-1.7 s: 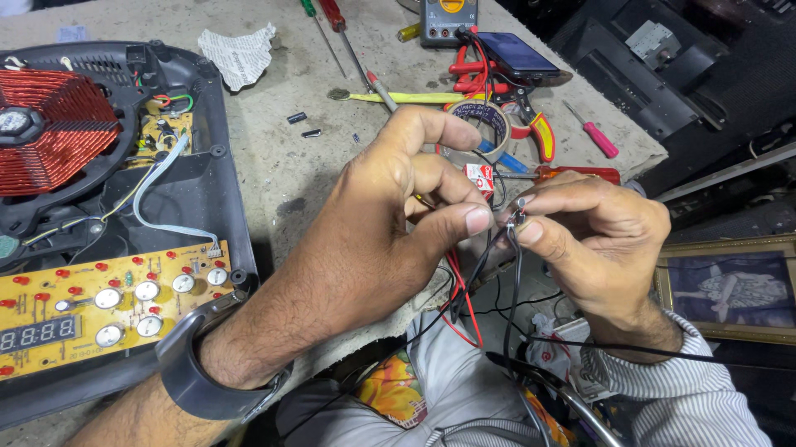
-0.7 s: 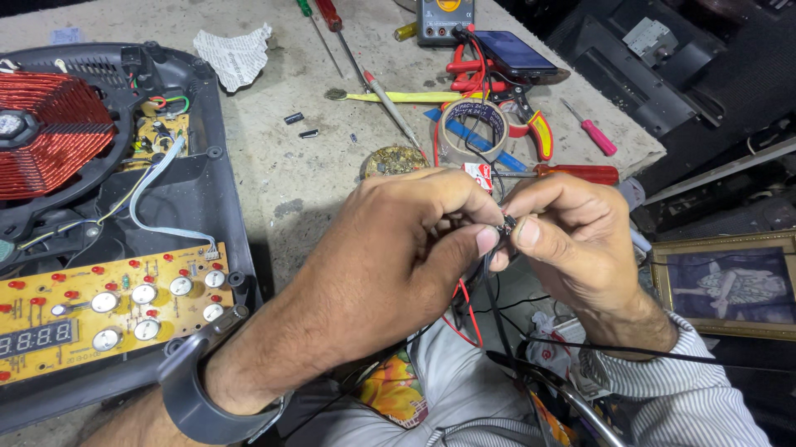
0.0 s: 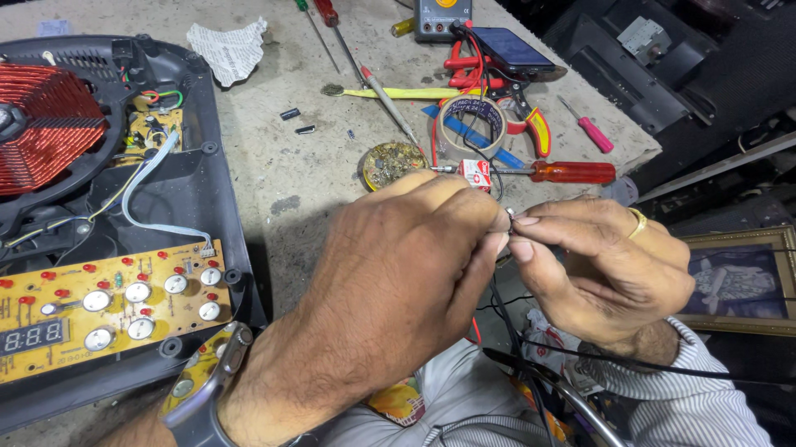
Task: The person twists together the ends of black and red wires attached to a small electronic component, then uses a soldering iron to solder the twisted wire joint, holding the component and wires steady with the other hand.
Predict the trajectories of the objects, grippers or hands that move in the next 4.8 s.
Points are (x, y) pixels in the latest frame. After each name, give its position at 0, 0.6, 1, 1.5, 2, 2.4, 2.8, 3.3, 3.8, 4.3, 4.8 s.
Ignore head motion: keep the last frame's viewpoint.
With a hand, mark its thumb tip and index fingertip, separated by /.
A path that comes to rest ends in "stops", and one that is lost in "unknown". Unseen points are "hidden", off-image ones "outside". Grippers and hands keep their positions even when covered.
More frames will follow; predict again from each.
left hand: (501, 246)/(481, 237) (493, 251)/(484, 236) (495, 246)/(482, 237) (489, 244)/(479, 230) (484, 237)/(474, 224) (488, 240)/(476, 222) (494, 234)/(497, 216) (499, 241)/(500, 228) (492, 229)/(487, 219) (490, 230)/(488, 211) (491, 220)/(483, 222)
right hand: (518, 231)/(531, 217) (514, 233)/(528, 218) (523, 235)/(543, 227) (533, 235)/(533, 224) (532, 232)/(529, 187) (519, 232)/(527, 180) (523, 237)/(523, 208) (527, 237)/(521, 220) (517, 226)/(513, 214) (515, 224)/(523, 208) (516, 224)/(523, 210)

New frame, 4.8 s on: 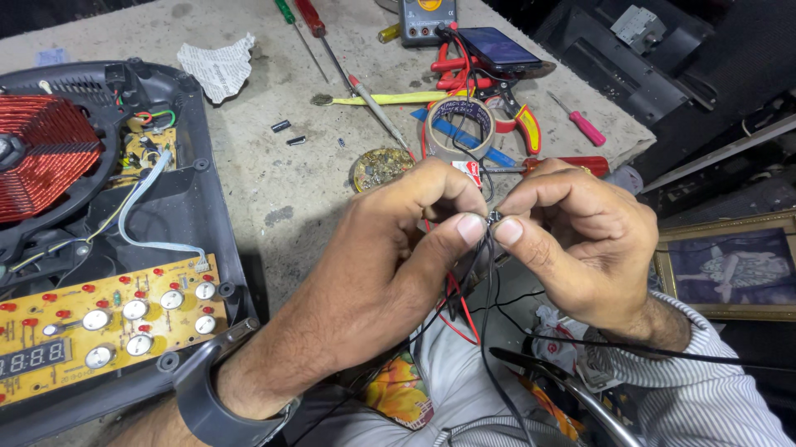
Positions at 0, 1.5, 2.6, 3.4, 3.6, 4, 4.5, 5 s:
left hand: (476, 222)/(469, 224) (477, 219)/(483, 210) (469, 214)/(469, 202) (471, 228)/(469, 211) (469, 230)/(467, 215) (471, 227)/(467, 214) (473, 219)/(469, 196) (489, 242)/(482, 196)
right hand: (505, 223)/(511, 210) (509, 217)/(510, 199) (507, 211)/(501, 197) (493, 216)/(515, 204) (493, 214)/(514, 204) (497, 217)/(511, 203) (514, 207)/(501, 200) (504, 217)/(501, 208)

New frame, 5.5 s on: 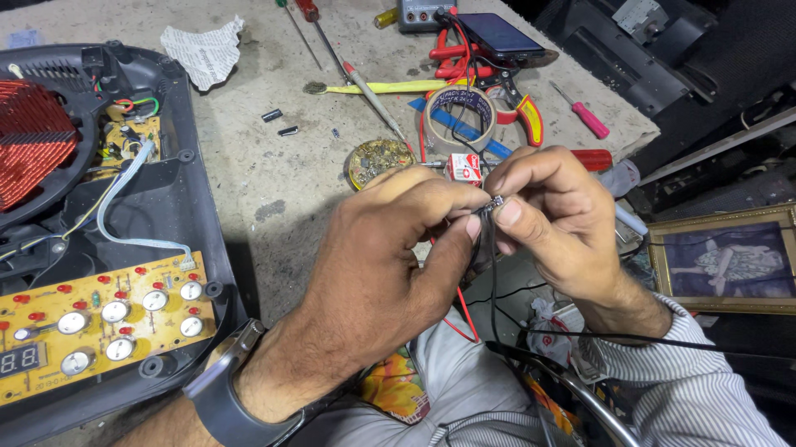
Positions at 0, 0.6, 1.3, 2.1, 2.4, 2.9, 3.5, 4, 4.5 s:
small electronic component with black wires: (493, 205) (497, 212) (504, 210) (512, 227) (512, 229) (491, 231) (494, 235) (489, 223) (494, 232)
grey-blue soldering iron: (629, 220) (629, 220) (629, 220) (629, 220) (629, 220) (629, 220) (611, 199) (763, 210) (741, 252)
left hand: (479, 228)/(484, 195) (475, 233)/(482, 203) (473, 234)/(482, 209) (507, 252)/(502, 218) (501, 252)/(499, 221) (482, 249)/(477, 227) (487, 246)/(475, 233) (478, 245)/(467, 221) (481, 253)/(470, 232)
right hand: (508, 208)/(508, 189) (508, 214)/(506, 194) (524, 208)/(510, 199) (515, 231)/(527, 216) (520, 233)/(524, 215) (658, 206)/(634, 192) (633, 198)/(616, 196) outside outside

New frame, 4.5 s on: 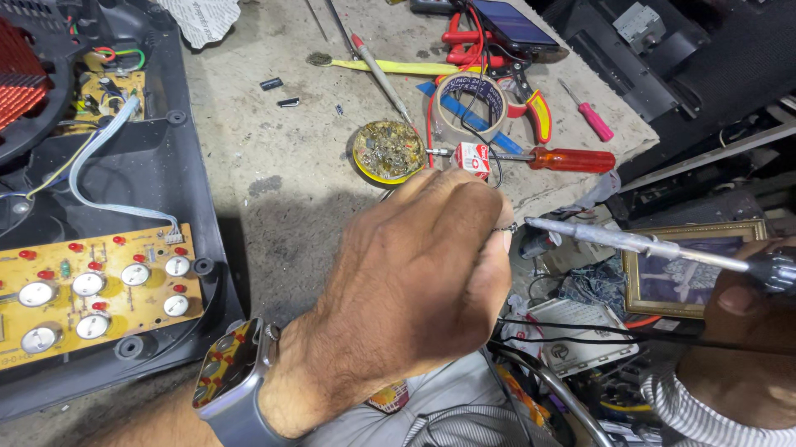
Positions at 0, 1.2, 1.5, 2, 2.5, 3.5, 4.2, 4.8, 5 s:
small electronic component with black wires: (511, 227) (516, 226) (527, 244) (526, 241) (511, 232) (510, 218) (517, 227) (534, 235) (535, 239)
grey-blue soldering iron: (734, 264) (709, 191) (599, 157) (645, 123) (736, 200) (723, 243) (721, 211) (588, 138) (589, 130)
left hand: (494, 249)/(487, 226) (500, 243)/(498, 221) (512, 256)/(518, 234) (512, 253)/(516, 225) (495, 247)/(497, 232) (498, 238)/(486, 226) (507, 248)/(515, 222) (515, 248)/(518, 227) (517, 253)/(525, 231)
right hand: (782, 301)/(785, 288) (687, 279)/(755, 216) (538, 249)/(638, 184) (545, 243)/(668, 161) (741, 260)/(706, 241) (751, 263)/(746, 236) (738, 262)/(733, 226) (542, 248)/(633, 151) (538, 239)/(630, 134)

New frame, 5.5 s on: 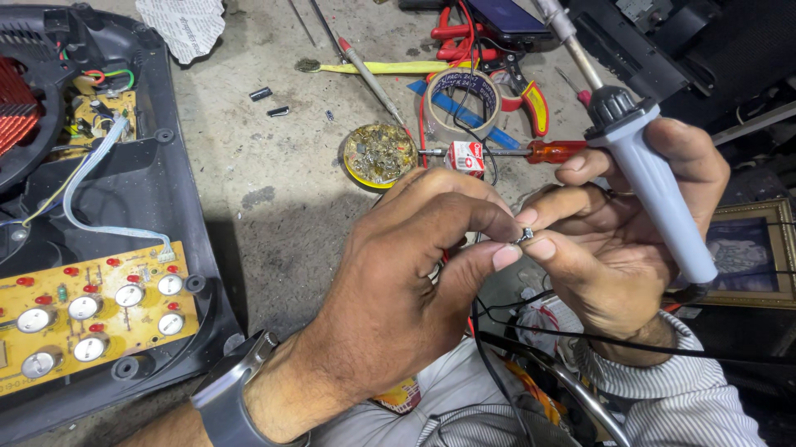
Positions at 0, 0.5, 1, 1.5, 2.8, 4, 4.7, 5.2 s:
small electronic component with black wires: (525, 235) (519, 232) (518, 229) (513, 231) (509, 231) (513, 247) (517, 244) (508, 239)
grey-blue soldering iron: (617, 114) (620, 115) (620, 110) (614, 115) (622, 123) (646, 123) (622, 118) (638, 112)
left hand: (514, 258)/(507, 233) (505, 258)/(498, 234) (501, 253)/(504, 228) (494, 251)/(498, 228) (496, 253)/(497, 230) (492, 270)/(506, 227) (494, 270)/(506, 238) (496, 258)/(498, 231)
right hand: (533, 235)/(664, 127) (530, 233)/(661, 136) (530, 224)/(661, 129) (525, 222)/(655, 133) (523, 225)/(659, 155) (536, 224)/(690, 153) (541, 227)/(679, 134) (602, 228)/(699, 150)

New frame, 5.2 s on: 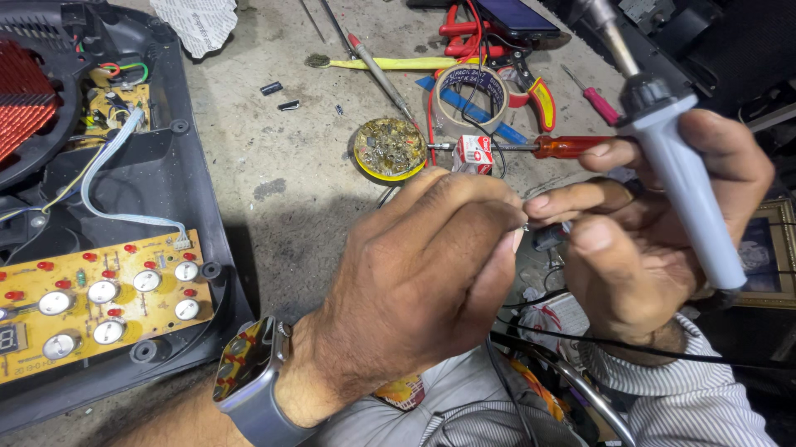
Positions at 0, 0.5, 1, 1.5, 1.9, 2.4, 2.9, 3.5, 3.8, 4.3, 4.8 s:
small electronic component with black wires: (524, 227) (500, 190) (493, 182) (488, 182) (491, 184) (479, 198) (519, 228) (444, 214) (425, 134) (431, 13) (321, 87)
grey-blue soldering iron: (649, 104) (735, 272) (711, 270) (697, 264) (737, 226) outside (634, 202) (640, 196) (644, 191) (657, 176) (657, 176)
left hand: (510, 246)/(514, 218) (496, 209)/(487, 181) (485, 198)/(477, 174) (484, 201)/(479, 175) (482, 202)/(474, 181) (486, 197)/(468, 186) (507, 237)/(507, 214) (434, 228)/(425, 184) (403, 169)/(382, 128) (392, 57)/outside (332, 142)/(300, 122)
right hand: (613, 220)/(710, 142) outside (731, 300)/(716, 275) (749, 299)/(735, 252) (754, 257)/(732, 258) outside (634, 191)/(619, 201) (532, 200)/(476, 141) (482, 172)/(416, 101) (468, 35)/(437, 35) (365, 86)/(350, 65)

